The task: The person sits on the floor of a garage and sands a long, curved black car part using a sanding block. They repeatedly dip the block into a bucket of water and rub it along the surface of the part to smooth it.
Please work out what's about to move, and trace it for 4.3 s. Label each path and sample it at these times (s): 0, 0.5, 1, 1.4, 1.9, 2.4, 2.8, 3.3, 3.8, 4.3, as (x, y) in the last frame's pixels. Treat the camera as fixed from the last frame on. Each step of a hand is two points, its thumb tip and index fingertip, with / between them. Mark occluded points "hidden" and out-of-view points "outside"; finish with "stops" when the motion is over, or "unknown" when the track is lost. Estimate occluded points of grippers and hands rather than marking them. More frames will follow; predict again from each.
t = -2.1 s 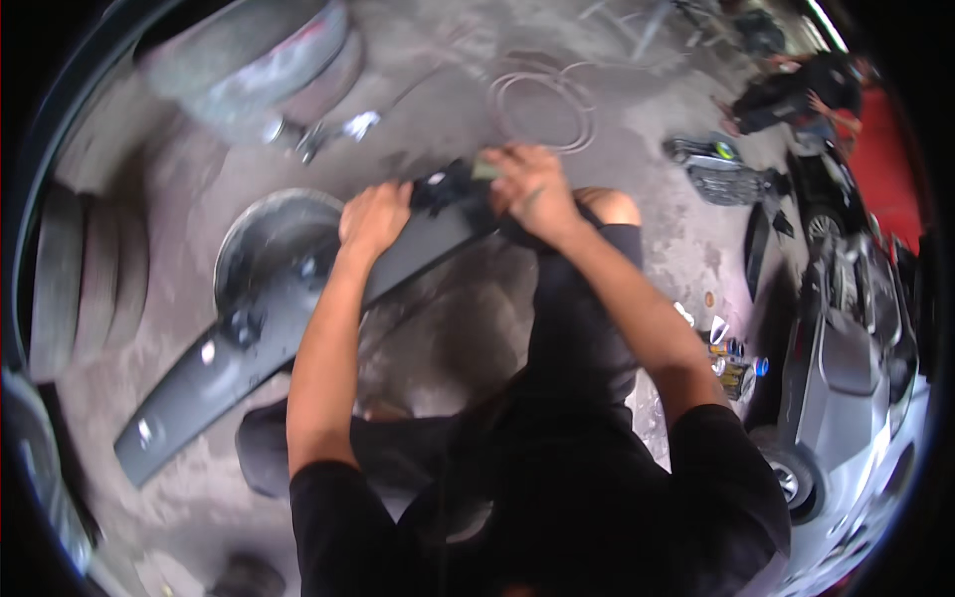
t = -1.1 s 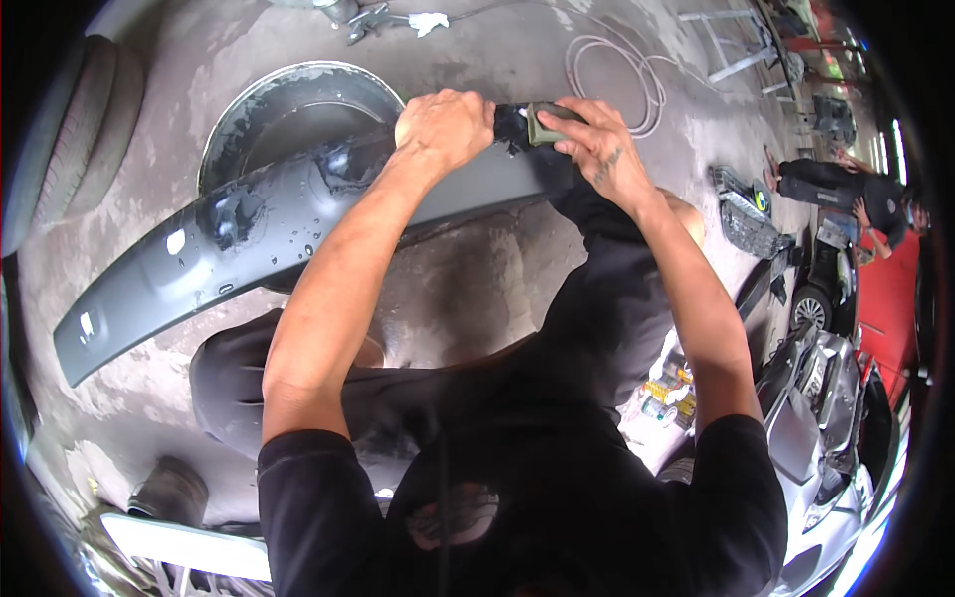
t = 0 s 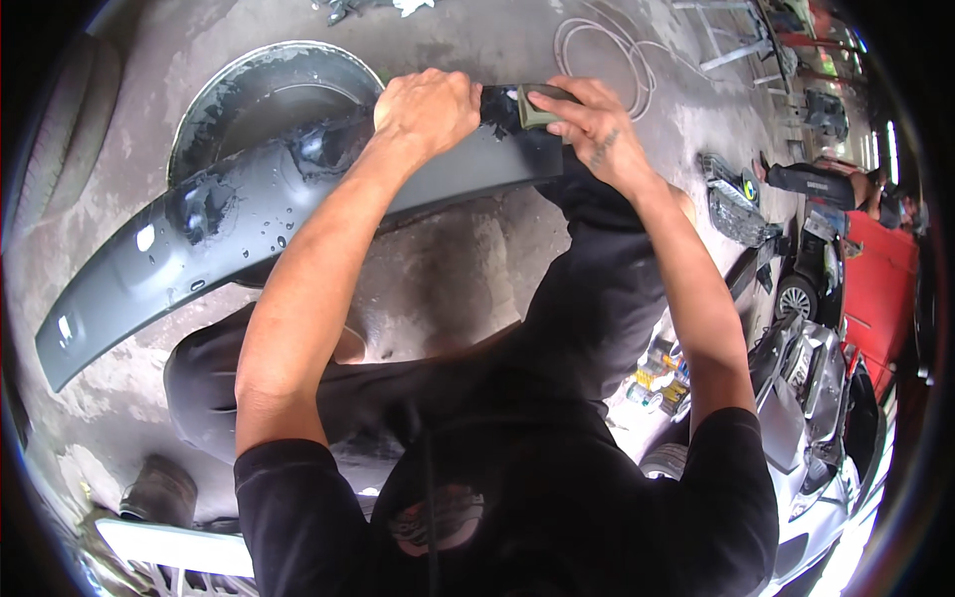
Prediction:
olive green sanding block: (539, 106) (533, 92) (533, 80) (517, 97) (523, 102) (521, 102) (539, 88) (540, 95) (538, 93) (541, 86)
right hand: (553, 122)/(533, 96) (550, 105)/(528, 81) (546, 97)/(526, 70) (536, 116)/(515, 87) (545, 119)/(522, 92) (543, 116)/(521, 88) (555, 107)/(532, 81) (561, 106)/(533, 82) stops

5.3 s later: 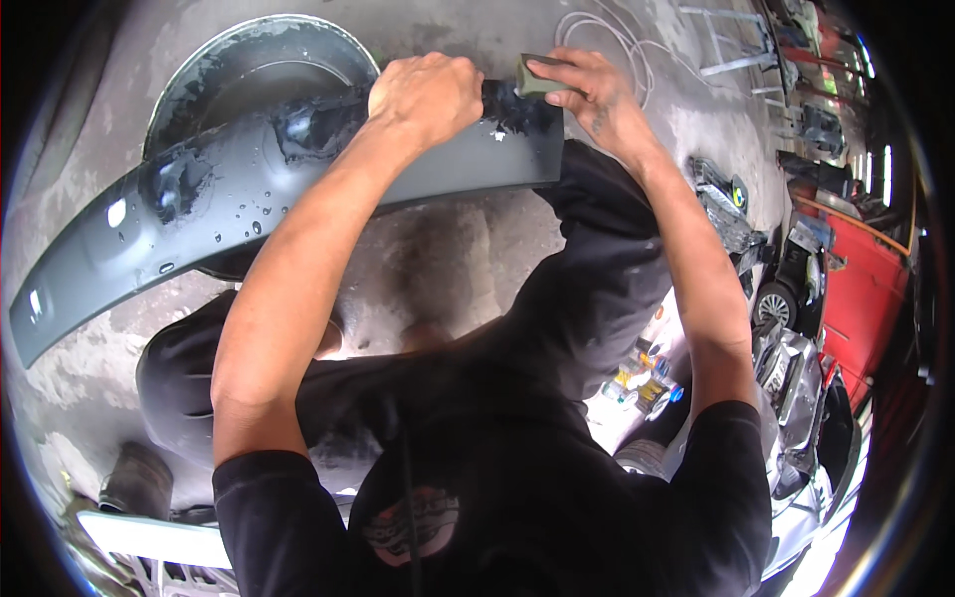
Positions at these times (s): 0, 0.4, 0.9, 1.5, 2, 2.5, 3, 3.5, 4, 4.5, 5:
olive green sanding block: (537, 75) (547, 75) (537, 71) (539, 86) (530, 76) (540, 81) (543, 94) (543, 94) (538, 74) (544, 91) (539, 99)
right hand: (558, 94)/(536, 65) (559, 94)/(538, 67) (554, 94)/(535, 68) (551, 103)/(534, 75) (546, 98)/(528, 69) (554, 99)/(533, 70) (561, 105)/(538, 80) (559, 111)/(539, 82) (556, 91)/(532, 65) (561, 111)/(540, 81) (561, 119)/(540, 89)

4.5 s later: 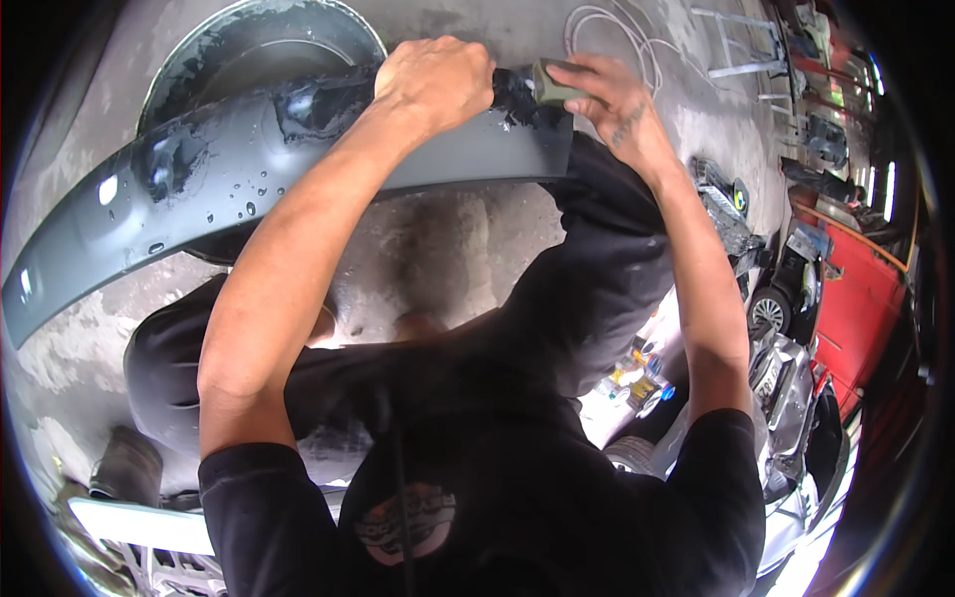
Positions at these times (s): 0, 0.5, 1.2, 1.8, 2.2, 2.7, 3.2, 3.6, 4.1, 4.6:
olive green sanding block: (554, 81) (548, 89) (550, 111) (554, 104) (553, 81) (554, 80) (554, 78) (557, 74) (560, 87) (557, 95)
right hand: (570, 102)/(551, 70) (570, 111)/(550, 79) (541, 118)/(553, 90) (546, 114)/(557, 90) (549, 88)/(557, 64) (548, 91)/(557, 67) (551, 89)/(558, 65) (552, 95)/(560, 70) (564, 103)/(560, 76) (569, 117)/(559, 93)

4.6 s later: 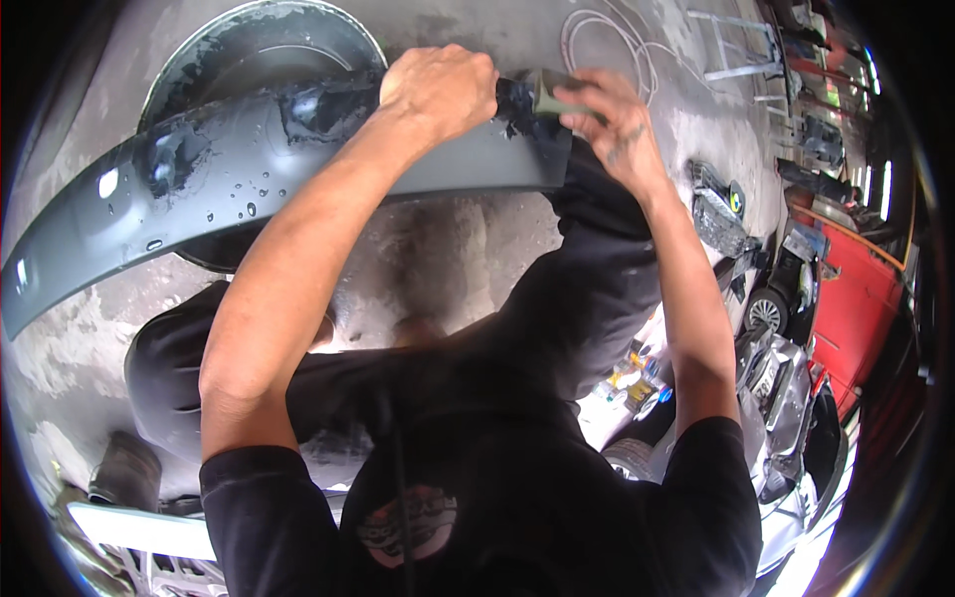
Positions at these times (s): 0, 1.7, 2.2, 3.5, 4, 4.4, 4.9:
long curved dark gray car spoiler: (260, 148) (298, 139) (280, 138) (294, 119) (270, 132) (264, 153) (256, 177)
olive green sanding block: (554, 94) (553, 126) (555, 121) (449, 58) (303, 81) (257, 99) (268, 29)
left hand: (490, 73)/(463, 87) (477, 125)/(481, 77) (212, 87)/(195, 111) (359, 8)/(337, 16) (226, 81)/(219, 114) (226, 92)/(219, 121) (214, 118)/(214, 154)
right hand: (565, 116)/(556, 92) (545, 148)/(563, 123) (550, 141)/(564, 116) (455, 82)/(453, 46) (324, 102)/(297, 75) (283, 115)/(256, 97) (272, 38)/(266, 18)

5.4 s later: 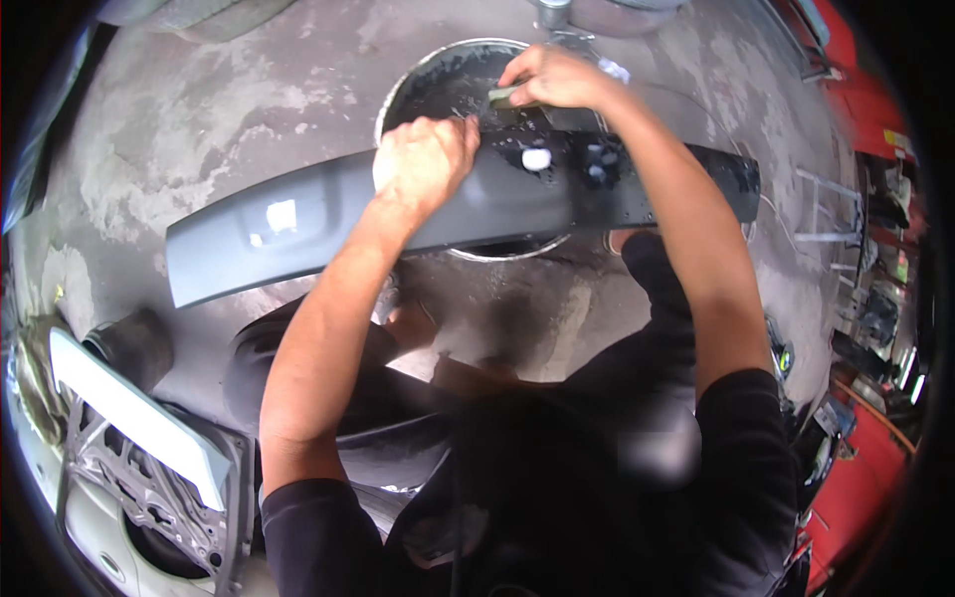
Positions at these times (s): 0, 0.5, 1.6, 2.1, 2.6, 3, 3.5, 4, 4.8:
olive green sanding block: (506, 97) (562, 163) (514, 155) (578, 157) (521, 145) (556, 154) (522, 157) (578, 176) (527, 156)
left hand: (472, 123)/(450, 147) (471, 113)/(449, 136) (477, 111)/(456, 125) (478, 109)/(457, 125) (476, 110)/(454, 134) (480, 109)/(456, 127) stops
right hand: (517, 98)/(509, 83) (574, 190)/(563, 163) (526, 182)/(516, 157) (574, 178)/(569, 151) (535, 170)/(521, 143) (568, 178)/(557, 151) (531, 186)/(519, 159) (587, 201)/(580, 173) (534, 183)/(528, 155)

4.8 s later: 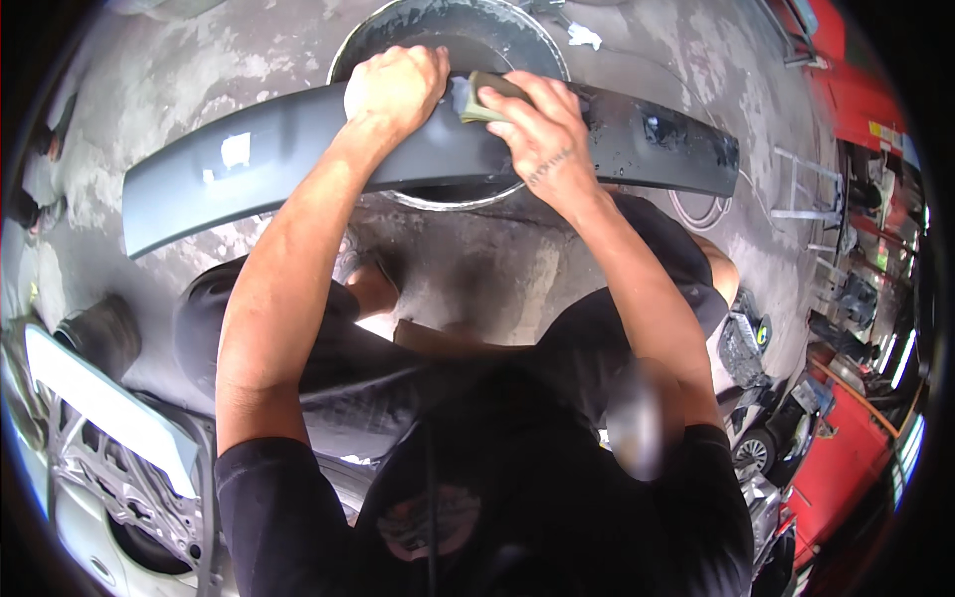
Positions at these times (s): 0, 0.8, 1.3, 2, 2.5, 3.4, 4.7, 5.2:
olive green sanding block: (485, 97) (523, 115) (500, 79) (501, 112) (518, 78) (516, 82) (493, 105) (520, 110)
left hand: (444, 57)/(418, 80) (442, 55)/(420, 75) (446, 52)/(424, 71) (447, 55)/(423, 75) (444, 56)/(431, 60) (453, 52)/(424, 74) (455, 55)/(431, 76) (444, 58)/(434, 63)
right hand: (493, 125)/(485, 96) (533, 144)/(520, 113) (510, 110)/(501, 78) (511, 143)/(503, 111) (530, 108)/(523, 77) (526, 113)/(517, 86) (500, 133)/(493, 104) (530, 137)/(519, 108)

